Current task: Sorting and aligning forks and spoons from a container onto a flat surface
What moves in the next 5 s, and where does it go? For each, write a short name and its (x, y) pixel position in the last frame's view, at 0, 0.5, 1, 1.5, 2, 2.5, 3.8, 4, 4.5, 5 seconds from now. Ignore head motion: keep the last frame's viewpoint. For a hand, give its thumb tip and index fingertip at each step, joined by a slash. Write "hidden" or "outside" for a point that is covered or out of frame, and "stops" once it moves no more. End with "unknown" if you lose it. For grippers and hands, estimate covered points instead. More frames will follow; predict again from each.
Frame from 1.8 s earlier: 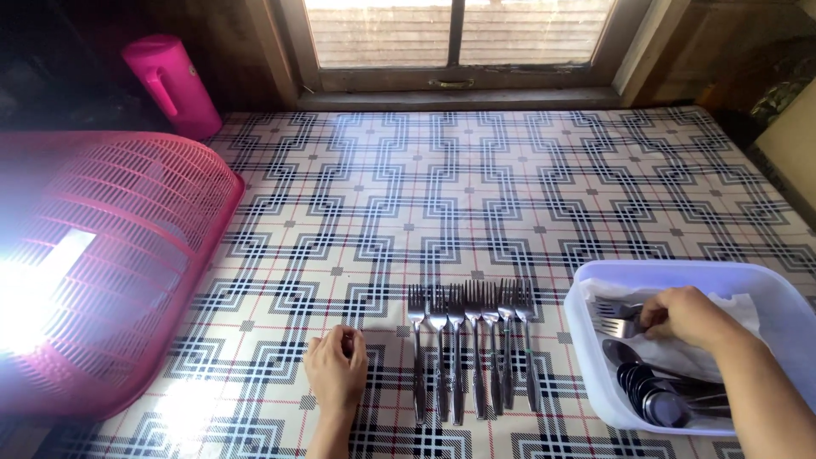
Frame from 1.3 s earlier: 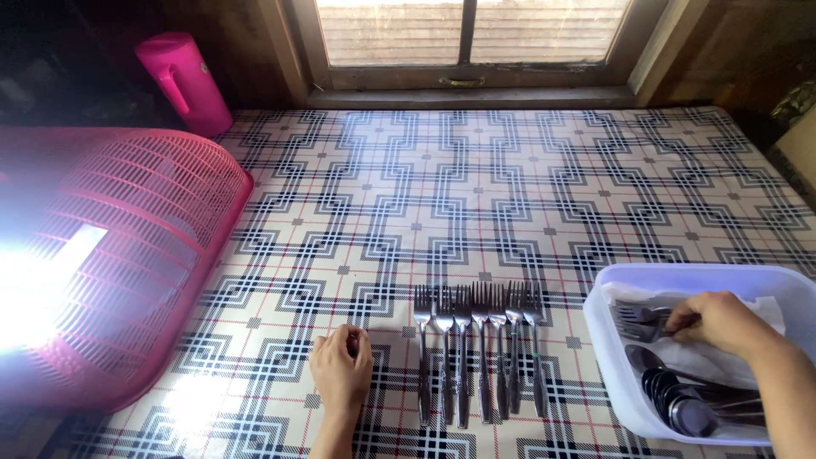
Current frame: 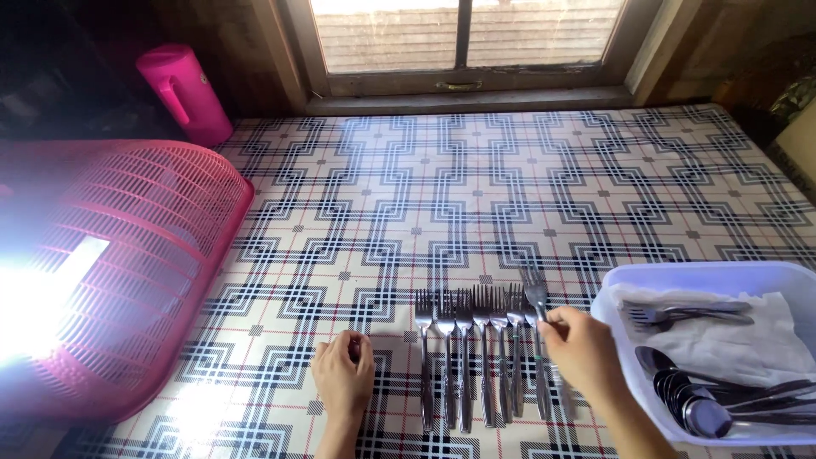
steel fork: (548, 339) (557, 348) stops
steel fork: (689, 311) (689, 311) (689, 311) (689, 311) (689, 311) (689, 311) (727, 268) (514, 335) (439, 356) (439, 357)
right hand: (542, 326)/(547, 322) (550, 335)/(557, 339) (559, 338)/(569, 335) (552, 340)/(558, 333) (561, 340)/(567, 330) (676, 290)/(666, 274) (711, 274)/(705, 271) (527, 322)/(521, 312) (435, 338)/(439, 341) (431, 334)/(438, 338)

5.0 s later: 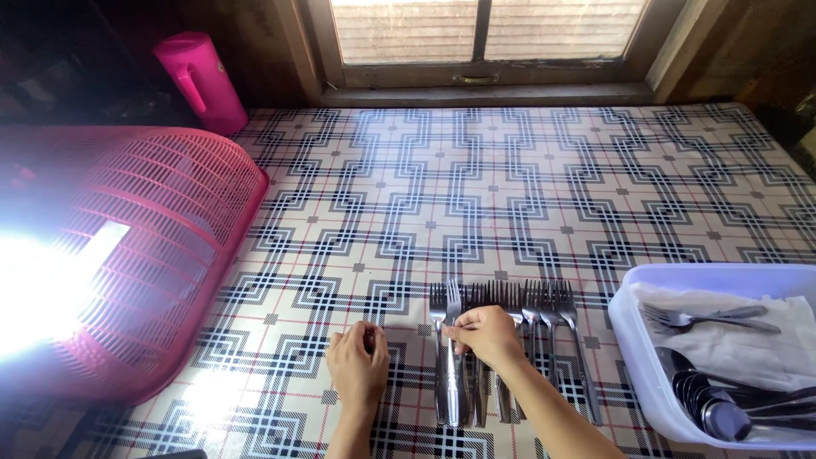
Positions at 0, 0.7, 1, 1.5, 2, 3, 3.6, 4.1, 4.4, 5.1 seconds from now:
steel fork: (713, 320) (713, 320) (713, 320) (713, 320) (704, 321) (498, 334) (428, 346) stops
right hand: (444, 330)/(451, 334) (448, 324)/(453, 334) (450, 322)/(454, 337) (696, 277)/(692, 268) (706, 330)/(704, 316) (498, 329)/(498, 328) (427, 332)/(433, 334) (424, 331)/(432, 333) (427, 324)/(433, 333) (444, 295)/(443, 285)

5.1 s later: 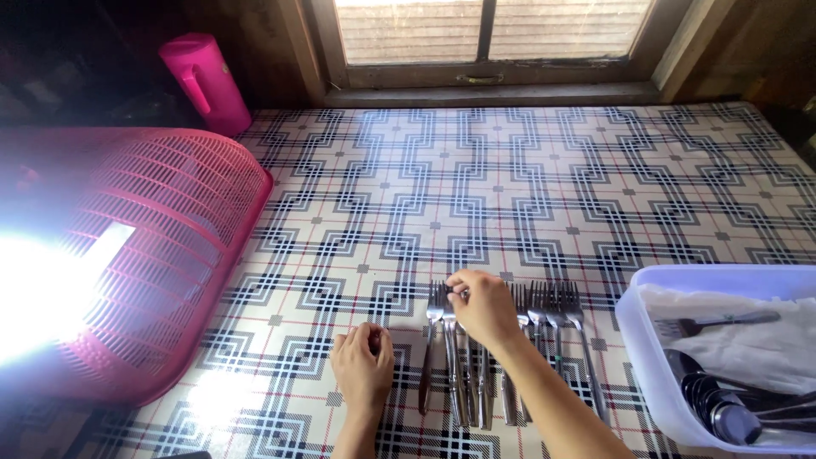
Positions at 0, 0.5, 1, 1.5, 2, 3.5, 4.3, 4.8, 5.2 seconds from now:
steel fork: (717, 323) (717, 323) (717, 323) (735, 331) (760, 327) (610, 344) (605, 346) (607, 356) (607, 356)
lavender plastic container: (729, 358) (729, 358) (729, 358) (729, 358) (743, 367) (755, 362) stops
left hand: (384, 330)/(382, 336) (419, 364)/(427, 338) (423, 373)/(432, 345) (428, 364)/(416, 332) stops
right hand: (450, 295)/(448, 285) (619, 296)/(618, 277) (736, 339)/(724, 316) (735, 337)/(740, 325) (762, 340)/(775, 329) (606, 352)/(602, 331) (600, 371)/(612, 331) (671, 417)/(634, 360) (786, 429)/(750, 398)

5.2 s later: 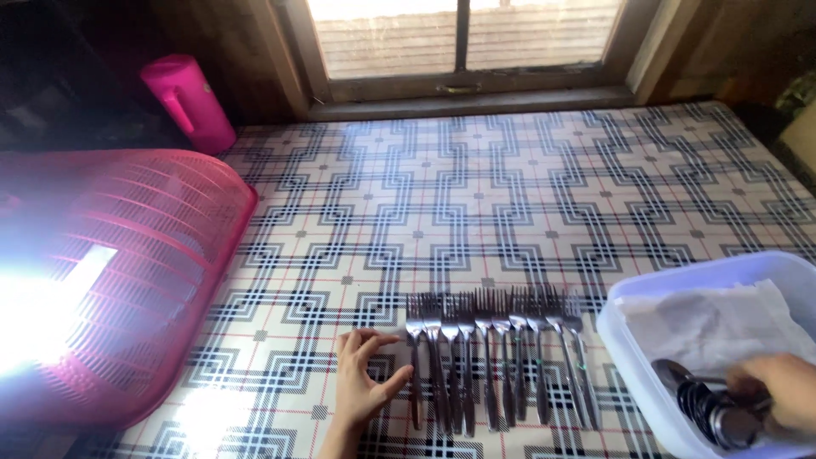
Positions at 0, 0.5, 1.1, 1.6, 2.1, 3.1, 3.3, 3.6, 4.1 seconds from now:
steel spoon: (765, 421) (763, 413) (763, 400) (766, 390) (777, 367) outside outside outside outside
left hand: (409, 369)/(394, 341) (410, 371)/(394, 343) (408, 371)/(392, 343) (406, 365)/(393, 341) (376, 342)/(380, 341) stops
right hand: (764, 419)/(729, 390) (755, 427)/(747, 396) (755, 408)/(755, 389) (755, 395)/(750, 383) (756, 364)/(747, 364) outside (437, 457)/outside (439, 452)/outside outside

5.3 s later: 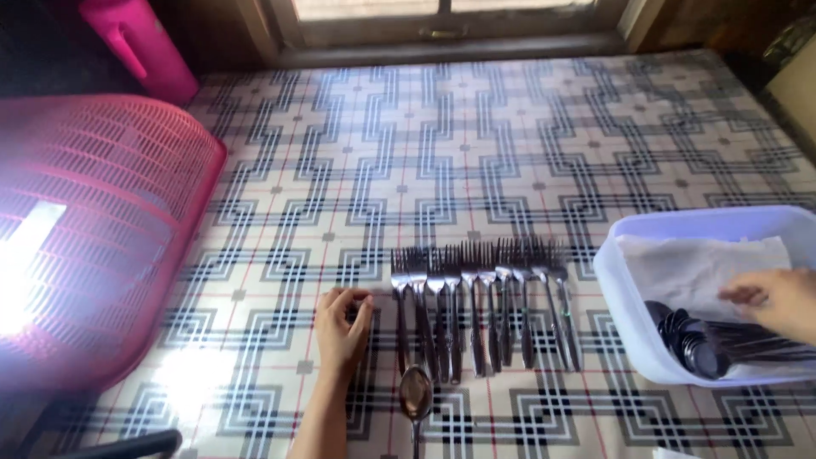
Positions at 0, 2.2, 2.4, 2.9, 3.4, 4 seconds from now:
steel spoon: hidden (713, 292) (522, 391) (453, 425) stops
right hand: (731, 311)/(720, 293) (713, 326)/(691, 326) (535, 382)/(530, 384) (455, 420)/(460, 431) (452, 418)/(463, 435) (742, 277)/(725, 260)

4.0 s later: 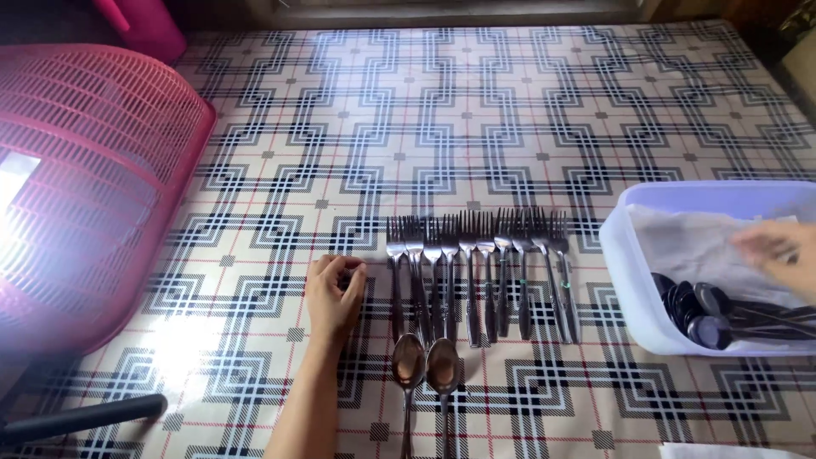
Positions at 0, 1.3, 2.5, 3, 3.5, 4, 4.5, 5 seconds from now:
steel spoon: hidden (747, 301) (477, 395) (474, 394) stops
steel spoon: hidden hidden hidden hidden hidden hidden (734, 311) (743, 289)
right hand: (743, 260)/(727, 242) (743, 284)/(740, 277) (489, 368)/(492, 372) (485, 369)/(488, 372) (482, 371)/(485, 372) (700, 257)/(688, 249) (704, 310)/(699, 292) (721, 285)/(709, 279)

